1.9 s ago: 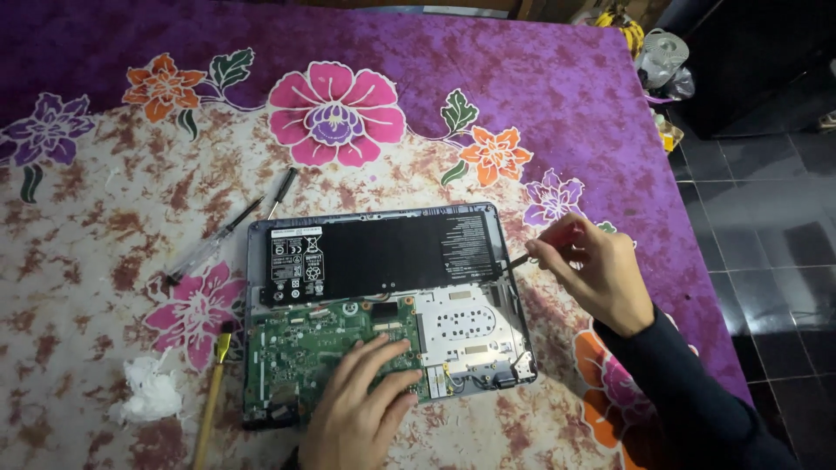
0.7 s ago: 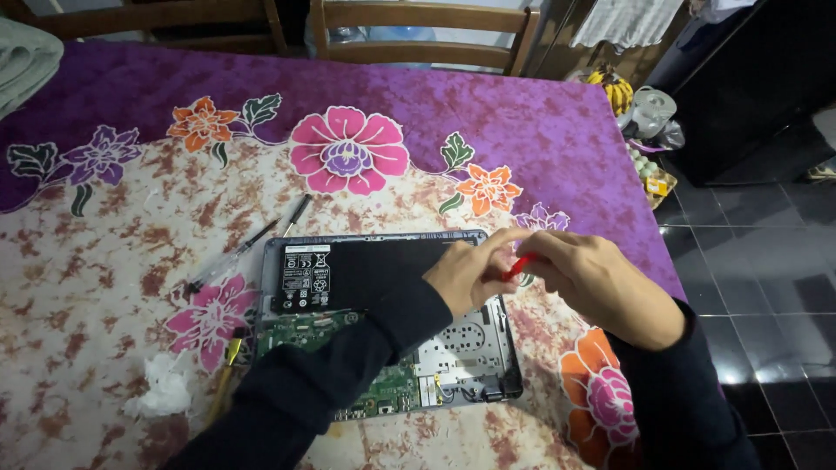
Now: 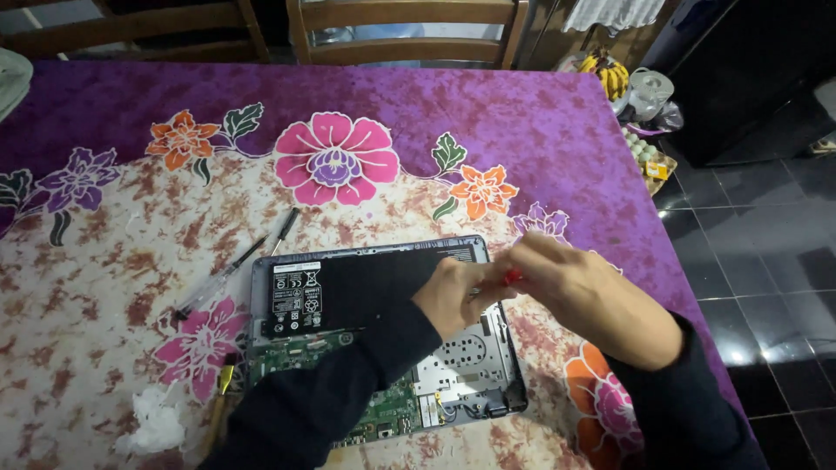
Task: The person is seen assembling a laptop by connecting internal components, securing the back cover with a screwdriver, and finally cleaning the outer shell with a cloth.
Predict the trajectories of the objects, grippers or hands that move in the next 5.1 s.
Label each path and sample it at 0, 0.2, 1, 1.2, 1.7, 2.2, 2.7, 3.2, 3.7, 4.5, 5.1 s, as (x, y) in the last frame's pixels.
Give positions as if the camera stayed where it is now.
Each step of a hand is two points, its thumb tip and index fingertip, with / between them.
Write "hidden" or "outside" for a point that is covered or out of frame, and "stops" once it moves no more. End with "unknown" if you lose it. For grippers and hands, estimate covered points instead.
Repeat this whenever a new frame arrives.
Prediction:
left hand: (512, 289)/(505, 288) (525, 290)/(513, 281) (508, 284)/(507, 278) (515, 294)/(508, 275) (508, 291)/(495, 287) (508, 287)/(508, 281) (507, 287)/(508, 277) (512, 294)/(493, 290) (507, 285)/(513, 273) (514, 292)/(506, 288) (515, 296)/(511, 293)
right hand: (501, 281)/(502, 278) (512, 278)/(518, 276) (527, 279)/(509, 278) (520, 279)/(518, 281) (518, 272)/(505, 248) (519, 278)/(512, 275) (534, 275)/(517, 273) (491, 282)/(541, 276) (541, 273)/(516, 258) (492, 282)/(542, 280) (499, 281)/(545, 284)

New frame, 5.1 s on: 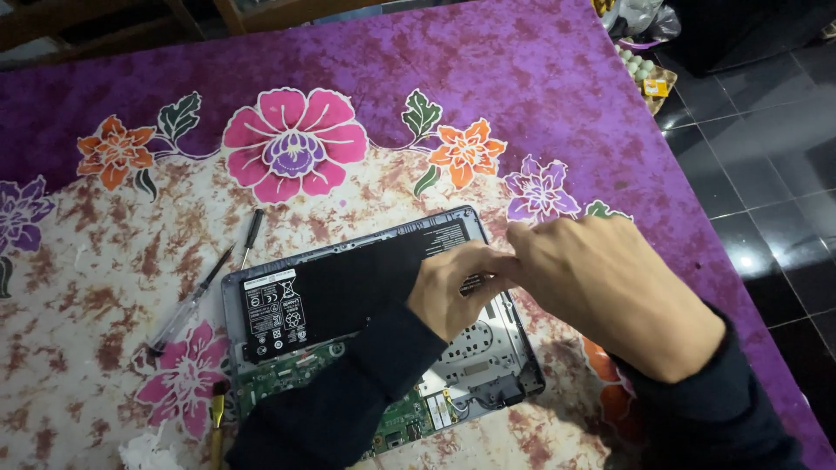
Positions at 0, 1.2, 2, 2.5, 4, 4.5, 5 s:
left hand: (513, 277)/(508, 275) (507, 272)/(502, 269) (521, 281)/(503, 273) (503, 262)/(500, 262) (515, 275)/(496, 264) (520, 277)/(506, 261) (505, 276)/(516, 258)
right hand: (492, 267)/(545, 263) (534, 266)/(511, 261) (516, 259)/(508, 238) (515, 265)/(507, 263) (527, 250)/(519, 275) (520, 273)/(518, 267) (520, 258)/(514, 256)

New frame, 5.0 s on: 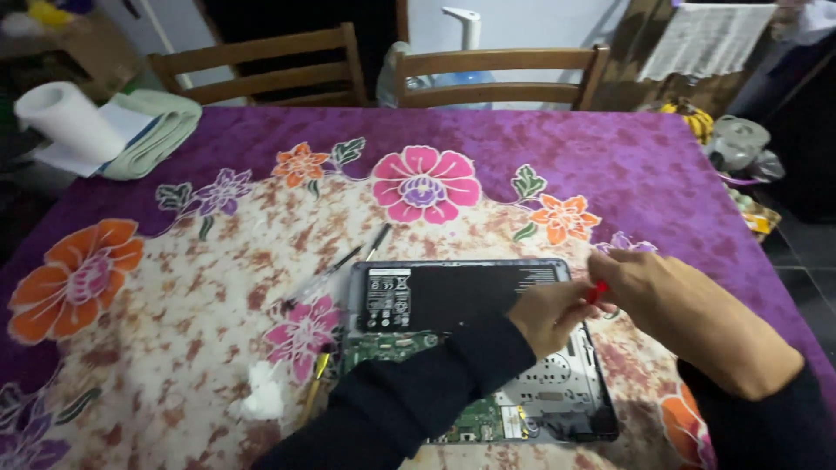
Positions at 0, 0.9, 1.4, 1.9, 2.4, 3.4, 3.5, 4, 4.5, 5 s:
red-handled screwdriver: (596, 292) (612, 274) (619, 266) (389, 191) (315, 306) (325, 325) stops
wooden-handled brush: (315, 384) (315, 384) (315, 384) (315, 384) (280, 457) (546, 324) (557, 309) (584, 312) (641, 319) (650, 289)
left hand: (596, 306)/(606, 298) (605, 314)/(613, 287) (603, 286)/(617, 268) (410, 216)/(407, 183) (309, 319)/(319, 303) (434, 385)/(443, 338) (445, 401)/(452, 348) (467, 447)/(466, 371) (468, 451)/(464, 371) (468, 441)/(462, 370)
right hand: (611, 298)/(606, 293) (599, 279)/(628, 278) (598, 271)/(601, 254) (388, 431)/(376, 420) (258, 460)/(266, 442) (526, 329)/(543, 347) (544, 317)/(546, 321) (569, 321)/(563, 327) (622, 325)/(612, 337) (629, 298)/(618, 304)

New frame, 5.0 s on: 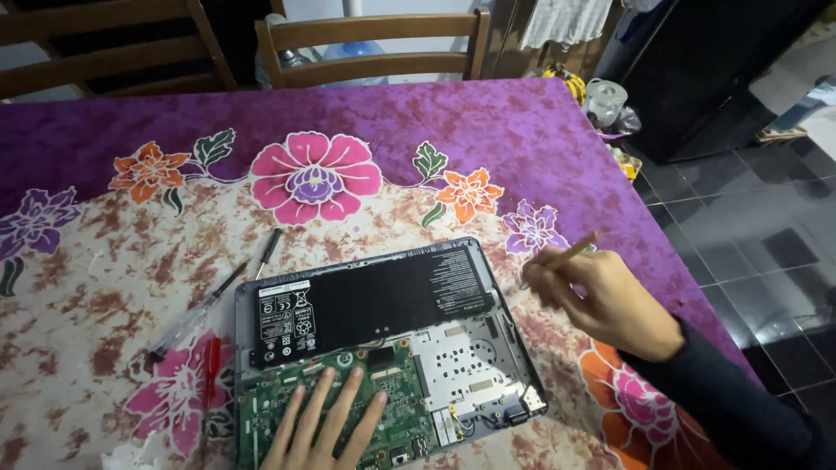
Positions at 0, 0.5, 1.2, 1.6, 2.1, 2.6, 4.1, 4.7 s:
wooden-handled brush: (555, 262) (511, 222) (493, 209) (483, 204) (453, 206) (433, 205) (317, 230) (291, 229)
left hand: (402, 464)/(384, 388) (411, 461)/(386, 386) (404, 440)/(388, 388) (390, 413)/(386, 384) (390, 409)/(388, 386) (399, 413)/(391, 382) (383, 413)/(379, 389) (384, 420)/(379, 390)
right hand: (538, 277)/(528, 284) (496, 228)/(503, 253) (478, 221)/(487, 239) (465, 210)/(468, 223) (435, 203)/(463, 220) (410, 208)/(433, 227) (276, 249)/(290, 264) (228, 255)/(227, 266)

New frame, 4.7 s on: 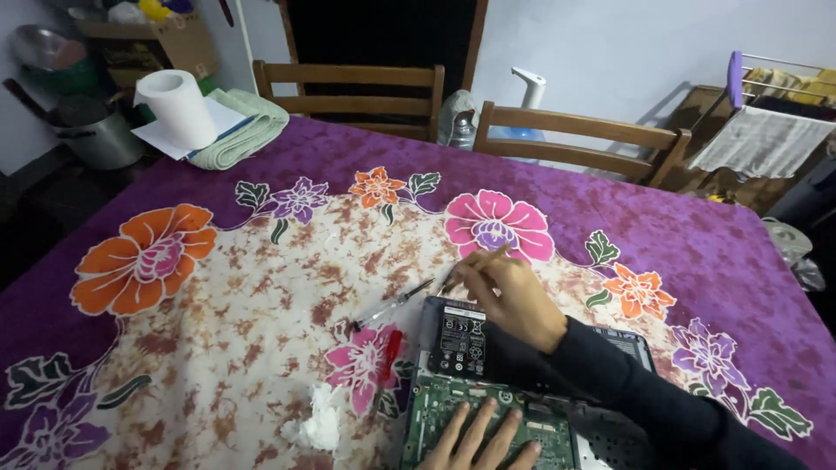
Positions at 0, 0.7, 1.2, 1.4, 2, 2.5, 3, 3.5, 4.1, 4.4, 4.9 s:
wooden-handled brush: (473, 268) (453, 284) (459, 339) (484, 342) (453, 429) (548, 409) (591, 419) (607, 452) (623, 432) (658, 449) (670, 438)
left hand: outside/(536, 440) outside/(538, 440) outside outside outside outside outside/(444, 467) outside (436, 468)/(443, 455) outside/(435, 457) outside/(428, 459)
right hand: (458, 273)/(450, 281) (441, 295)/(444, 316) (444, 357)/(448, 359) (465, 359)/(474, 367) (428, 456)/outside (527, 427)/(520, 457) (571, 430)/(553, 446) (587, 469)/outside (605, 449)/outside (635, 460)/outside (650, 440)/(641, 469)

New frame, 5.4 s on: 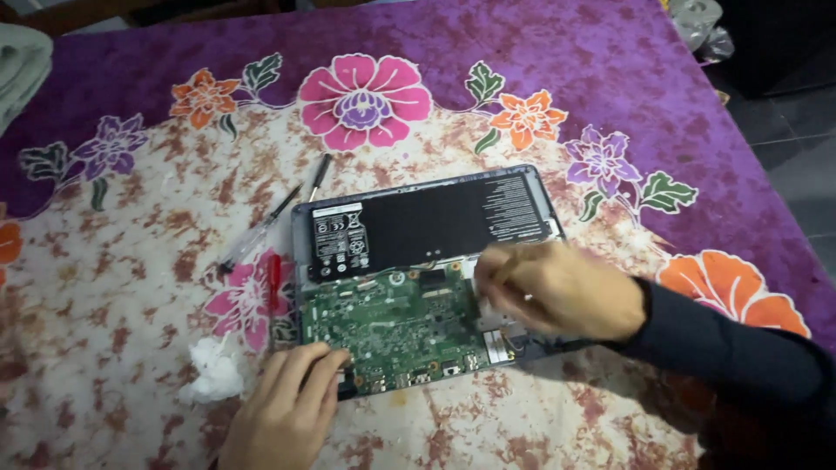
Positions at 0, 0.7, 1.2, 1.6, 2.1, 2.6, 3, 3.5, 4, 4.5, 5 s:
wooden-handled brush: (496, 281) (540, 246) (527, 248) (306, 379) (100, 386) (212, 369) stops
opened laptop with exposed battery and motherboard: (431, 274) (431, 274) (431, 274) (431, 274) (431, 274) (443, 275) (443, 274) (440, 275) (440, 329) (470, 362) (470, 325)
laptop back cover: hidden hidden hidden hidden hidden hidden hidden (430, 179) (422, 203) (444, 192) (496, 99)
left hand: (338, 377)/(343, 355) (336, 373)/(320, 315) (325, 343)/(299, 291) (288, 334)/(290, 302) (212, 351)/(209, 335) (301, 314)/(296, 298) (306, 287)/(295, 288) (291, 268)/(279, 269) (256, 332)/(258, 332) (272, 356)/(277, 350) (300, 321)/(302, 308)
right hand: (483, 289)/(500, 300) (527, 254)/(525, 269) (518, 261)/(529, 280) (360, 312)/(331, 288) (332, 275)/(233, 264) (565, 232)/(553, 221) (557, 244)/(551, 232) (567, 240)/(549, 235) (539, 197)/(548, 204) (552, 132)/(563, 151) (670, 20)/(654, 3)

